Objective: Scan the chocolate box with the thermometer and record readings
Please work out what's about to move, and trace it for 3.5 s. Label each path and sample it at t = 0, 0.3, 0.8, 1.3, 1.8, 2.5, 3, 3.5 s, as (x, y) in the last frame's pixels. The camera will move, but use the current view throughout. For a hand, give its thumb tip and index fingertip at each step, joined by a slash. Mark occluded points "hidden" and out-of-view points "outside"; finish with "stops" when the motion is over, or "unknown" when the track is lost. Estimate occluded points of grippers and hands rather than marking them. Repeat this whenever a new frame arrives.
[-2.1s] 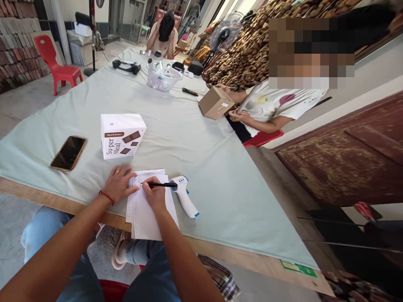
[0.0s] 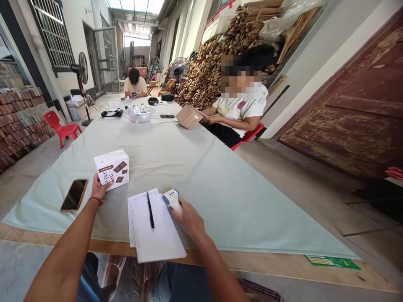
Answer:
white Super Meal chocolate box: (113, 177) (112, 179) (115, 185) (115, 185) (115, 185) (115, 185) (114, 180) (113, 164)
white and blue infrared thermometer: (174, 202) (158, 201) (123, 188) (124, 189) (124, 188) (126, 190) (178, 208) (200, 214)
right hand: (173, 209)/(175, 201) (153, 205)/(153, 209) (121, 191)/(123, 198) (121, 191)/(123, 199) (121, 191)/(123, 199) (122, 193)/(125, 201) (166, 208)/(168, 219) (185, 217)/(184, 226)

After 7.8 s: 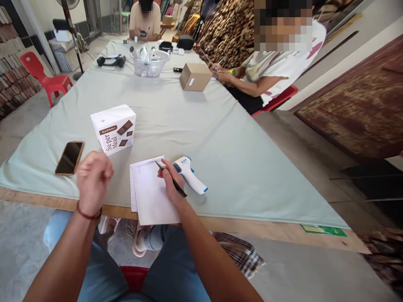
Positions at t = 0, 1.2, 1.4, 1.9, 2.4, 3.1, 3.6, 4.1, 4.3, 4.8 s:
black pen: (171, 179) (163, 177) (162, 178) stops
left hand: (106, 158)/(108, 161) (138, 181)/(133, 167) stops
right hand: (163, 170)/(158, 166) (147, 174)/(146, 175) (147, 175)/(146, 177) stops

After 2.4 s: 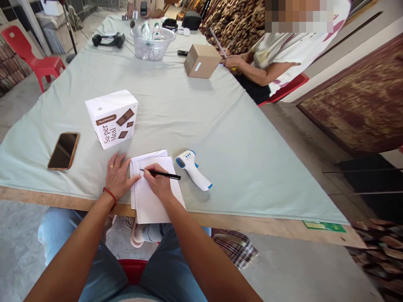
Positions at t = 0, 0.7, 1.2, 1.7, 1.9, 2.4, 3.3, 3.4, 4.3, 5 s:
right hand: (146, 171)/(146, 173) (145, 171)/(145, 173) (145, 172)/(146, 174) (146, 171)/(146, 173) (146, 171)/(146, 174) (146, 171)/(146, 174) (147, 172)/(147, 174) (147, 172)/(147, 174) (148, 171)/(148, 174) (175, 163)/(174, 151)

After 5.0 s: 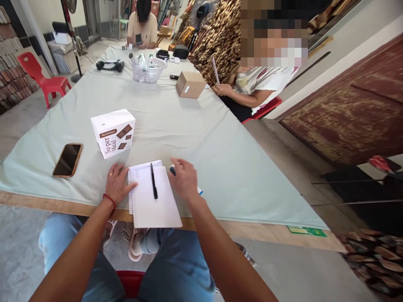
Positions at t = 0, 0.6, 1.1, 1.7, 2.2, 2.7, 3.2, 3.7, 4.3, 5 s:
white Super Meal chocolate box: (114, 133) (114, 133) (111, 135) (115, 162) (117, 162) (117, 162) (117, 163) (117, 162) (109, 152) (112, 133)
white and blue infrared thermometer: (176, 171) (176, 169) (144, 178) (141, 200) (134, 193) (134, 192) (133, 194) (134, 194) (181, 194) (188, 191)
left hand: (134, 183)/(129, 171) (134, 184)/(129, 172) (114, 150)/(99, 140) (109, 175)/(105, 170) (111, 175)/(110, 168) (111, 176)/(109, 168) (111, 176)/(110, 171) (112, 176)/(108, 168) (107, 164)/(99, 159) (109, 160)/(100, 155)
right hand: (171, 172)/(169, 161) (171, 174)/(173, 172) (138, 181)/(140, 190) (130, 202)/(135, 210) (126, 196)/(126, 199) (126, 195)/(123, 195) (125, 195)/(124, 201) (127, 197)/(126, 200) (171, 196)/(167, 197) (182, 193)/(177, 186)

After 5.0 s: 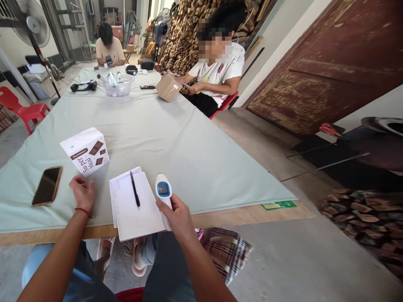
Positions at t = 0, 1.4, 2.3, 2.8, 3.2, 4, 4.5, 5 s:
white and blue infrared thermometer: (164, 195) (163, 186) stops
black pen: (135, 189) (133, 186) (140, 182) (140, 188) stops
left hand: (91, 180)/(82, 176) (104, 188)/(104, 187) (106, 189)/(105, 188) (116, 196)/(113, 186) (116, 195)/(113, 187) (97, 227)/(92, 225) (109, 187)/(108, 188) (117, 195)/(119, 185)
right hand: (157, 199)/(155, 193) (135, 186)/(132, 175) (125, 185)/(124, 185) (126, 190)/(127, 191) (125, 192)/(127, 193) (126, 191)/(126, 190) (124, 190)/(125, 191) (124, 192)/(125, 193)

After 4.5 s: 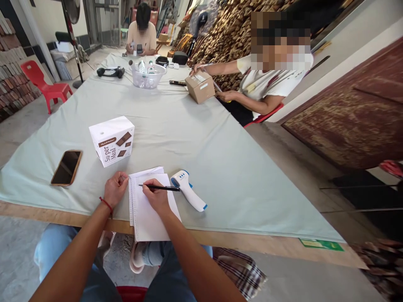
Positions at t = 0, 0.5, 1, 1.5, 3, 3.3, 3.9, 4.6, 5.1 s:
left hand: (127, 178)/(126, 179) (134, 189)/(136, 179) stops

